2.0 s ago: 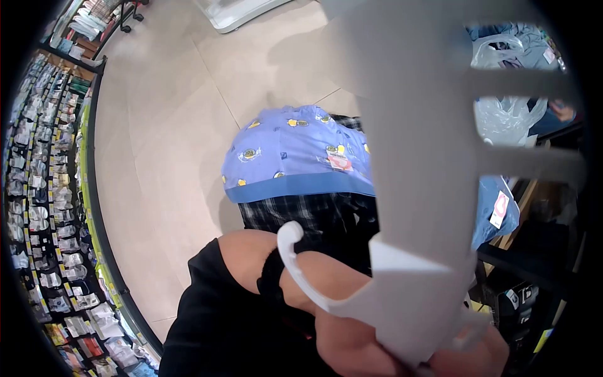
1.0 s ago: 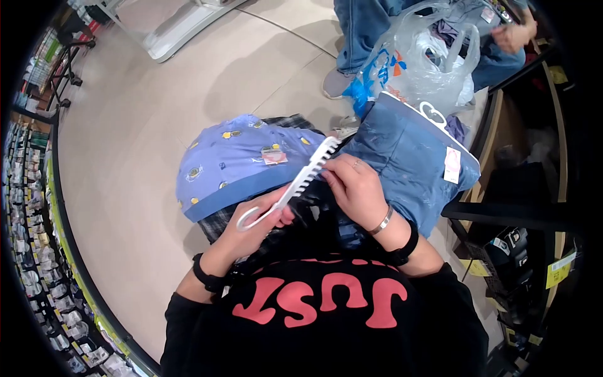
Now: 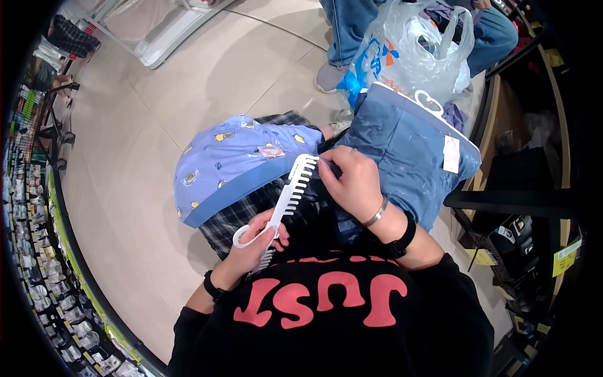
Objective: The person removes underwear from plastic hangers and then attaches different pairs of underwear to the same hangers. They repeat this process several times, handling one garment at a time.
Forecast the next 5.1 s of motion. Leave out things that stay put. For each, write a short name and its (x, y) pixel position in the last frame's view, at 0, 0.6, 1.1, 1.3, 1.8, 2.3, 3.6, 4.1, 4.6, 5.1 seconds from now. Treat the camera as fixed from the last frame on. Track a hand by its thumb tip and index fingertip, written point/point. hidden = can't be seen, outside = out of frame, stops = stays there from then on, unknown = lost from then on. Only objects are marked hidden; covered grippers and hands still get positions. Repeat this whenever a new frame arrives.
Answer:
white plastic hanger: (281, 209) (287, 209) (297, 220) (293, 217) (295, 213) (291, 216) (280, 212) (269, 208) stops
lavender underwear with yellow print: (240, 165) (240, 164) (241, 165) (236, 151) (226, 159) (224, 160) (227, 153) (221, 155) (218, 159) (215, 158)
left hand: (271, 228)/(280, 208) (280, 226)/(287, 205) (275, 254)/(294, 215) (277, 199)/(287, 182) (300, 167)/(307, 158) (300, 164)/(304, 156) (281, 193)/(279, 171) (284, 175)/(280, 173) (286, 167)/(282, 168) (282, 163)/(281, 162)
right hand: (322, 162)/(326, 161) (326, 166)/(327, 162) (328, 164)/(325, 159) (326, 165)/(324, 159) (328, 163)/(324, 155) (319, 177)/(315, 176) (313, 172)/(314, 162) (319, 170)/(318, 162) (298, 163)/(307, 142) (296, 166)/(307, 146)

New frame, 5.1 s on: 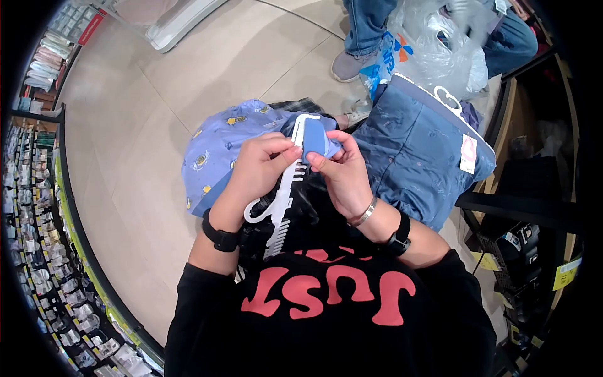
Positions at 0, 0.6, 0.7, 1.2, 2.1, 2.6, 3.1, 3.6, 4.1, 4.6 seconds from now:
white plastic hanger: (284, 194) (281, 193) (281, 192) (282, 194) (281, 222) (276, 248) (239, 94) (344, 8) (347, 53) (301, 78)
lavender underwear with yellow print: (226, 143) (221, 144) (220, 143) (222, 143) (227, 151) (230, 157) (154, 107) (244, 71) (268, 105) (257, 101)
left hand: (297, 151)/(295, 150) (290, 144)/(293, 148) (289, 143)/(293, 148) (292, 146)/(294, 151) (233, 189)/(229, 167) (184, 211)/(180, 197) (91, 108)/(95, 95) (144, 24)/(154, 22) (214, 64)/(207, 56) (258, 49)/(252, 33)
right hand: (311, 155)/(323, 135) (307, 154)/(316, 132) (307, 153)/(316, 131) (304, 155)/(309, 133) (315, 181)/(309, 169) (296, 227)/(288, 223) (276, 81)/(274, 81) (363, 28)/(390, 21) (361, 75)/(377, 64) (289, 71)/(300, 49)

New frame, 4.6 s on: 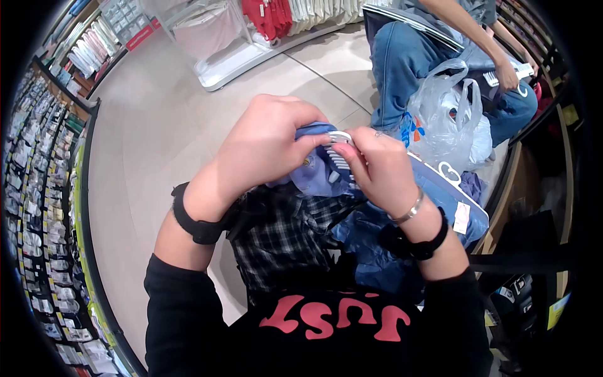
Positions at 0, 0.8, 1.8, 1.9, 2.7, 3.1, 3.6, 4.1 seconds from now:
white plastic hanger: (345, 160) (362, 201) (363, 201) (365, 201) (366, 201) (368, 198) (366, 198) (361, 215)
lavender underwear with yellow print: (316, 170) (323, 165) (323, 165) (326, 165) (327, 162) (331, 164) (333, 172) (352, 205)
left hand: (324, 138)/(321, 126) (335, 128)/(328, 118) (321, 124)/(334, 118) (320, 127)/(332, 123) (334, 123)/(332, 112) (339, 125)/(337, 118) (345, 126)/(339, 123) (361, 155)/(363, 150)
right hand: (337, 153)/(345, 139) (362, 137)/(361, 148) (362, 138)/(358, 139) (362, 137)/(360, 140) (362, 136)/(362, 143) (366, 134)/(368, 145) (366, 133)/(371, 147) (354, 147)/(361, 144)

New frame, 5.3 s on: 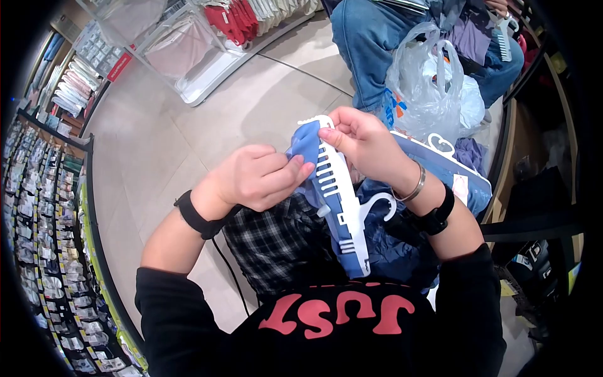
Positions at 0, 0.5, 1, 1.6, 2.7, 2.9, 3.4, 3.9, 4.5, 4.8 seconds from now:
white plastic hanger: (349, 209) (347, 214) (332, 150) (324, 29) (486, 188) (440, 164) (449, 161) (445, 164) stops
lavender underwear with yellow print: (316, 179) (316, 178) (334, 139) (291, 122) (440, 263) (413, 225) (416, 223) (403, 225) stops
plain purple underwear: (469, 154) (469, 154) (469, 154) (469, 154) (469, 154) (469, 154) (469, 154) (465, 157) (491, 151) (472, 160)
left hand: (295, 167)/(308, 163) (308, 169)/(314, 168) (311, 152)/(320, 116) (205, 45)/(201, 40) (429, 210)/(430, 177) (399, 164)/(398, 152) (410, 154)/(415, 134) (396, 179)/(403, 157) (358, 172)/(362, 156) (346, 175)/(349, 161)
right hand: (319, 133)/(324, 138) (320, 128)/(321, 140) (366, 58)/(374, 64) (428, 60)/(423, 32) (533, 230)/(536, 216) (476, 191)/(477, 184) (490, 182)/(492, 176) (467, 165)/(470, 163) (513, 137)/(514, 140) (486, 163)/(487, 162)

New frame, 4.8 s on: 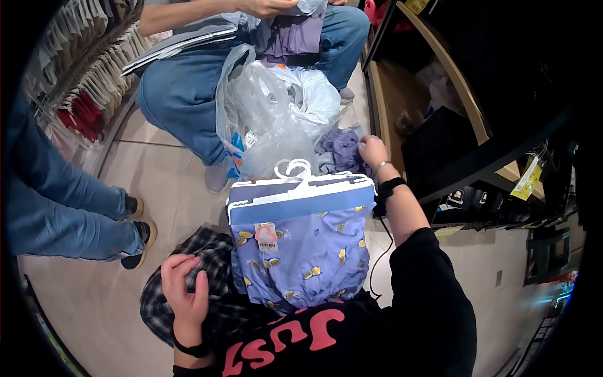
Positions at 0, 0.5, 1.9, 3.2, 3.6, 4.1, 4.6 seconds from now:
plain purple underwear: (343, 151) (350, 149) (312, 116) (287, 276) (288, 250) (280, 249) (281, 247)
left hand: (201, 273)/(194, 262) (196, 266)/(191, 255) (134, 147)/(137, 135) (251, 274)/(232, 250) (225, 265)/(218, 256) (229, 273)/(221, 255) (228, 274)/(217, 254)
right hand: (359, 147)/(361, 144) (363, 120)/(364, 122) outside (267, 296)/(266, 287) (255, 139)/(259, 137) (283, 161)/(288, 160) (282, 162)/(286, 159)

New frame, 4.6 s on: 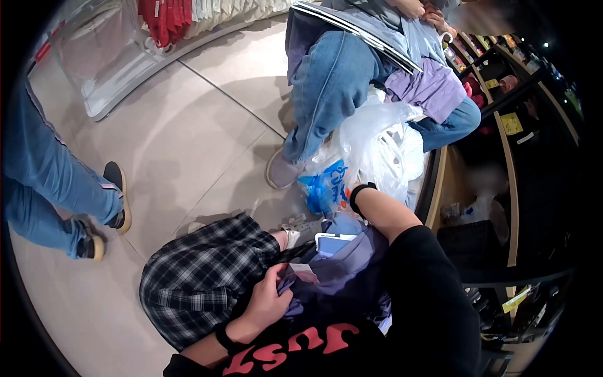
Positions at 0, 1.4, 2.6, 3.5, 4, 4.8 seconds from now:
plain purple underwear: (337, 278) (342, 279) (341, 277) (341, 277) (341, 277) (312, 302)
white plastic hanger: hidden (432, 137) (485, 164) (561, 204) (552, 205) (511, 230)
white plastic hanger: hidden hidden hidden (352, 147) (337, 162) (337, 162)
stack of blue underwear on hangers: (341, 224) (341, 224) (341, 224) (341, 224) (341, 224) (370, 274)
left hand: (287, 290)/(283, 265) (276, 279)/(279, 272) (288, 256)/(288, 238) (347, 163)/(342, 162) (374, 262)/(375, 225) (351, 252)/(349, 235)
right hand: (349, 192)/(351, 191) (433, 123)/(431, 121) (497, 148)/(503, 148) (570, 227)/(574, 238) (558, 178)/(562, 174) (521, 205)/(524, 208)

